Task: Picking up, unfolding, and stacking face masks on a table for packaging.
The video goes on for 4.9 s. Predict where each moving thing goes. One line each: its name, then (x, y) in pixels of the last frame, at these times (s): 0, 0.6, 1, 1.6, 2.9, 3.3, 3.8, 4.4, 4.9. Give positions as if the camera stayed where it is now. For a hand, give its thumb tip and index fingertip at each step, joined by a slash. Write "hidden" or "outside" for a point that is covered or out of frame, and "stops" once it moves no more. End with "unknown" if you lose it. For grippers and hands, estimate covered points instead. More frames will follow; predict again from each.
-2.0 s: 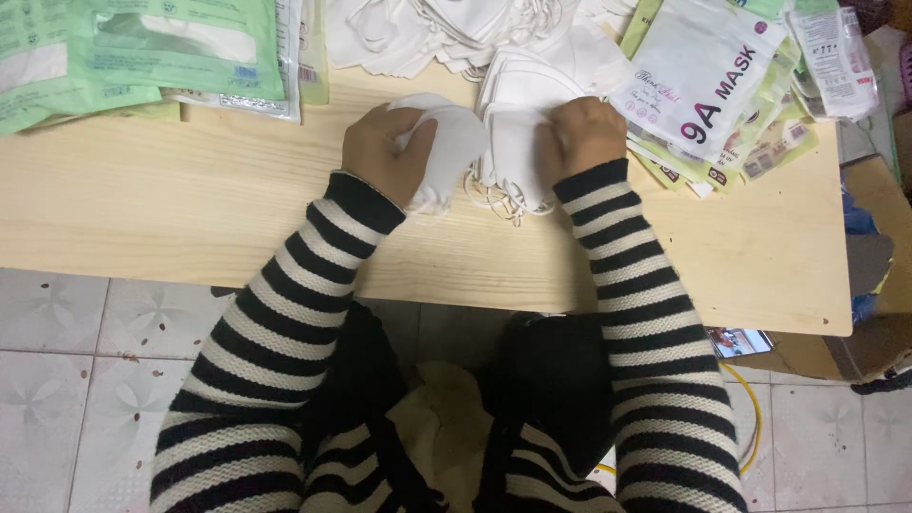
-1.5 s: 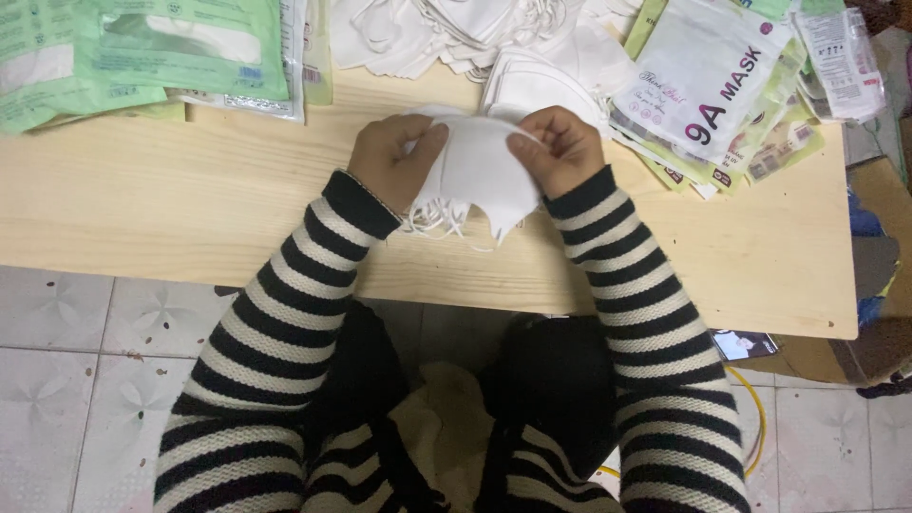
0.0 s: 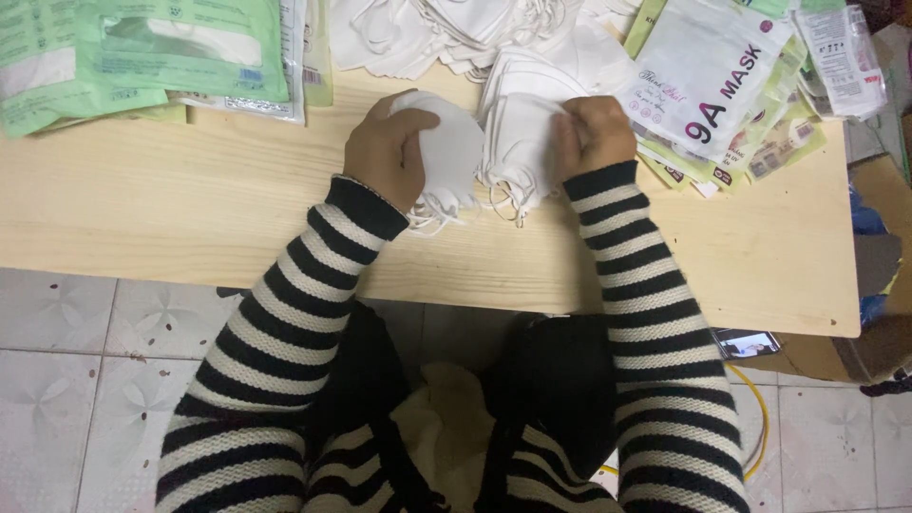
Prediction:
stack of white face masks: (445, 154) (447, 181) (453, 158) (448, 155) (445, 156) (445, 155) (438, 146) (463, 181) (471, 168)
white face mask: (527, 143) (494, 173) hidden hidden hidden hidden hidden hidden hidden
white face mask: hidden hidden (515, 131) (520, 141) (455, 149) hidden hidden hidden hidden
white face mask: hidden hidden hidden hidden (513, 143) (513, 143) (537, 137) (480, 169) hidden
left hand: (408, 133)/(436, 120) (467, 139)/(464, 123) (435, 121)/(446, 114) (427, 116)/(435, 109) (402, 121)/(432, 100) (408, 125)/(433, 120) (403, 125)/(428, 114) (452, 119)/(464, 131) (430, 108)/(450, 123)
right hand: (565, 115)/(564, 111) (516, 137)/(517, 123) (533, 127)/(545, 104) (556, 120)/(563, 113) (525, 153)/(546, 100) (531, 150)/(546, 133) (574, 104)/(583, 99) (509, 134)/(519, 130) (500, 140)/(513, 100)

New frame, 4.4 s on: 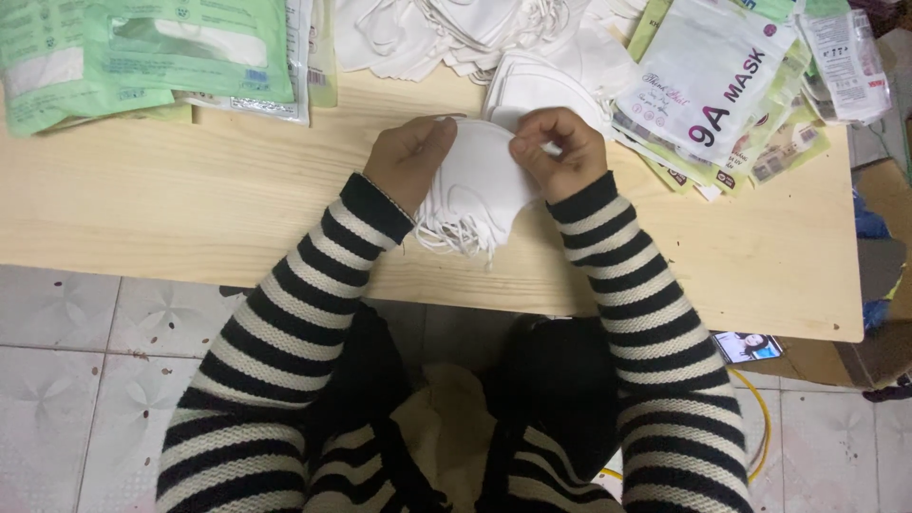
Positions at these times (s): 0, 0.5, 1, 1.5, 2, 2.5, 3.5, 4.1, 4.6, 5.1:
stack of white face masks: (467, 182) (475, 170) (459, 163) (444, 131) (454, 164) (441, 173) (460, 157) (453, 149) (454, 191) (459, 202)
left hand: (457, 121)/(469, 133) (435, 110)/(455, 124) (422, 122)/(434, 100) (420, 76)/(442, 91) (431, 95)/(466, 106) (420, 107)/(463, 133) (431, 138)/(429, 119) (407, 98)/(383, 79) (418, 89)/(473, 144) (434, 96)/(472, 151)
right hand: (513, 136)/(524, 132) (505, 142)/(518, 102) (497, 176)/(508, 114) (447, 166)/(479, 113) (436, 166)/(426, 149) (426, 189)/(432, 184) (522, 140)/(504, 125) (458, 176)/(467, 147) (483, 211)/(471, 175) (481, 221)/(473, 183)

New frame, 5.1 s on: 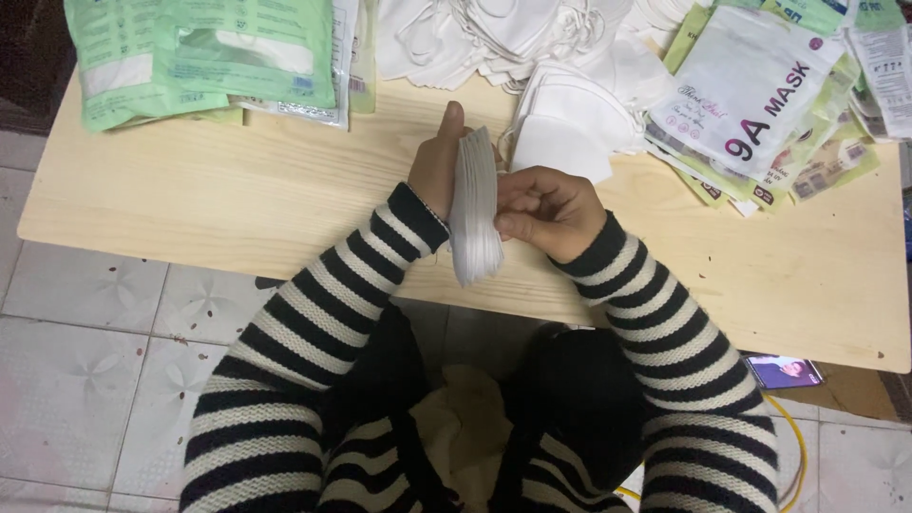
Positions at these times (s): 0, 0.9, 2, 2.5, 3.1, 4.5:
left hand: (456, 100)/(491, 156) (459, 106)/(482, 153) (460, 103)/(485, 139) (463, 103)/(487, 142) stops
right hand: (496, 225)/(490, 187) (489, 223)/(489, 196) (506, 202)/(499, 176) (497, 211)/(496, 174) (502, 207)/(498, 174) (501, 205)/(503, 168)

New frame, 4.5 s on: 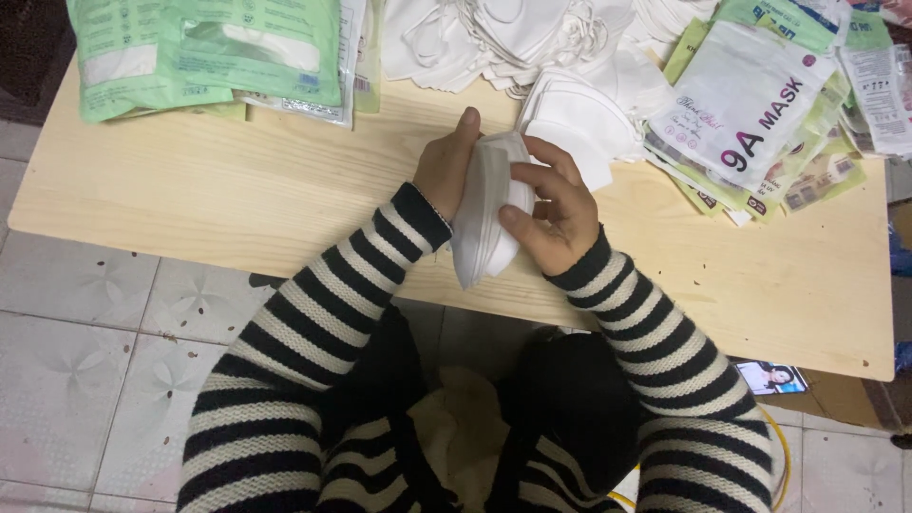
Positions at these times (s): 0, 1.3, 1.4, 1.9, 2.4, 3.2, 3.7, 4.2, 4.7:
stack of white face masks: (489, 208) (490, 208) (491, 208) (490, 212) (507, 157) (431, 88) (447, 81) (282, 67) (264, 98)
white 9A MASK bag: (742, 104) (742, 104) (742, 104) (742, 104) (742, 104) (754, 108) (748, 115) (792, 95) (448, 261)
left hand: (474, 112)/(495, 152) (472, 108)/(498, 147) (471, 109)/(499, 148) (502, 131)/(489, 166) (508, 189)/(513, 148) (459, 124)/(450, 109) (471, 119)/(449, 111) (333, 98)/(303, 92) (337, 116)/(381, 156)
right hand: (507, 209)/(509, 172) (508, 208)/(507, 170) (512, 202)/(507, 168) (503, 204)/(523, 138) (537, 176)/(563, 128) (676, 153)/(685, 126) (687, 172)/(695, 161) (721, 134)/(736, 130) (450, 144)/(439, 140)

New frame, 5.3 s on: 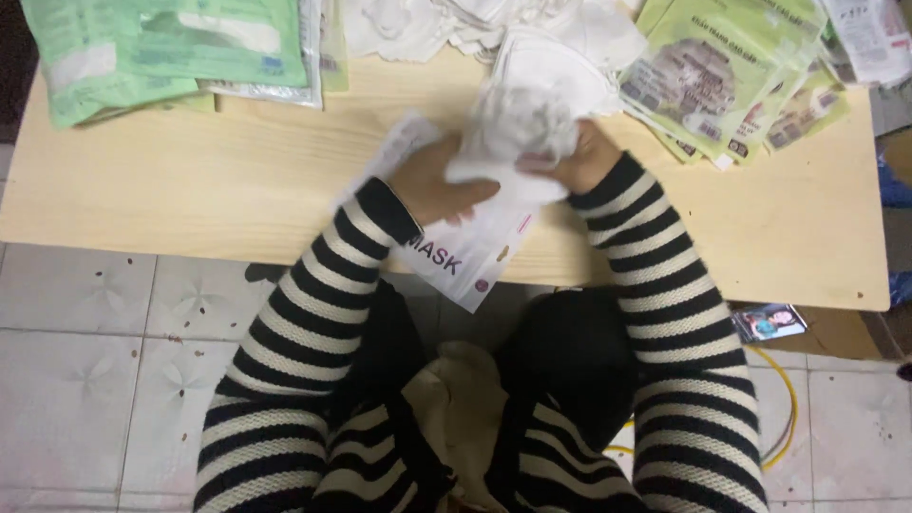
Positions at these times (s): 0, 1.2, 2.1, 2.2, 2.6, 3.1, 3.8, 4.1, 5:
stack of white face masks: (516, 131) (519, 125) (492, 140) (484, 150) (490, 149) (497, 149) (516, 137) (493, 151) hidden
white 9A MASK bag: (445, 228) (390, 174) (388, 140) (381, 142) (371, 134) (378, 135) (381, 136) (407, 129) (422, 154)
left hand: (499, 189)/(493, 161) (460, 174)/(447, 182) (449, 165)/(440, 165) (447, 159)/(440, 164) (453, 165)/(448, 167) (460, 167)/(449, 169) (435, 147)/(434, 166) (452, 147)/(451, 151) (500, 218)/(498, 217)
right hand: (518, 168)/(515, 153) (499, 160)/(512, 127) (488, 178)/(489, 165) (484, 182)/(481, 170) (477, 183)/(475, 174) (467, 174)/(468, 156) (509, 147)/(506, 112) (504, 170)/(497, 136) (460, 175)/(463, 169)

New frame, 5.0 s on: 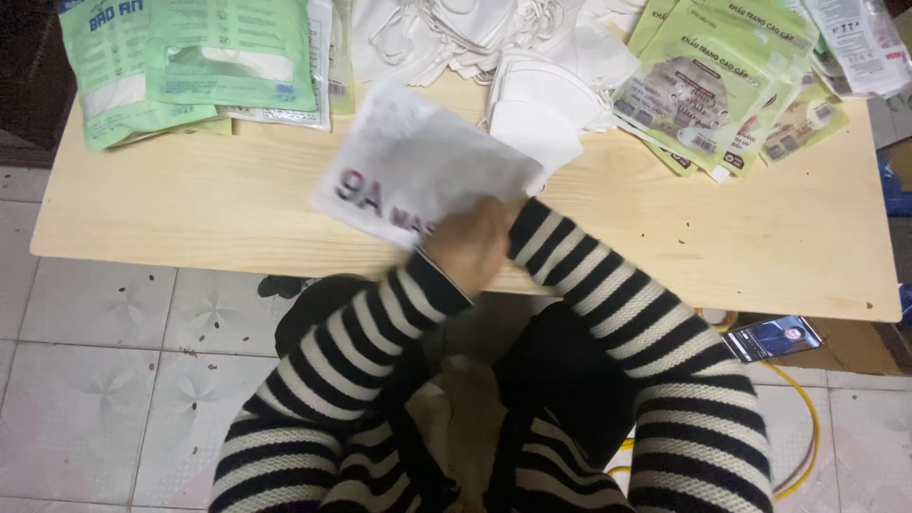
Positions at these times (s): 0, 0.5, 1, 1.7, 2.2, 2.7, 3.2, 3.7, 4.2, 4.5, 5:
white 9A MASK bag: (425, 168) (491, 222) (462, 213) (94, 74) (189, 26) (186, 47) stops
white face mask: hidden hidden hidden hidden (514, 143) (514, 143) (518, 145) (478, 162) (466, 164) (465, 162) (436, 130)
left hand: (500, 228)/(499, 228) (468, 231)/(448, 188) (353, 230)/(358, 211) (91, 108)/(61, 63) (232, 98)/(216, 41) (489, 205)/(493, 175) (467, 165)/(459, 143) (455, 145)/(469, 136) (446, 145)/(458, 141) (438, 137)/(453, 136) (416, 119)/(428, 110)
right hand: (462, 188)/(464, 182) (458, 195)/(458, 187) (432, 192)/(428, 180) (489, 167)/(478, 158) (546, 135)/(549, 123) (535, 146)/(545, 110) (549, 127)/(550, 121) (519, 137)/(521, 131) (533, 136)/(540, 118) (532, 141)/(542, 112) (555, 108)/(559, 110)

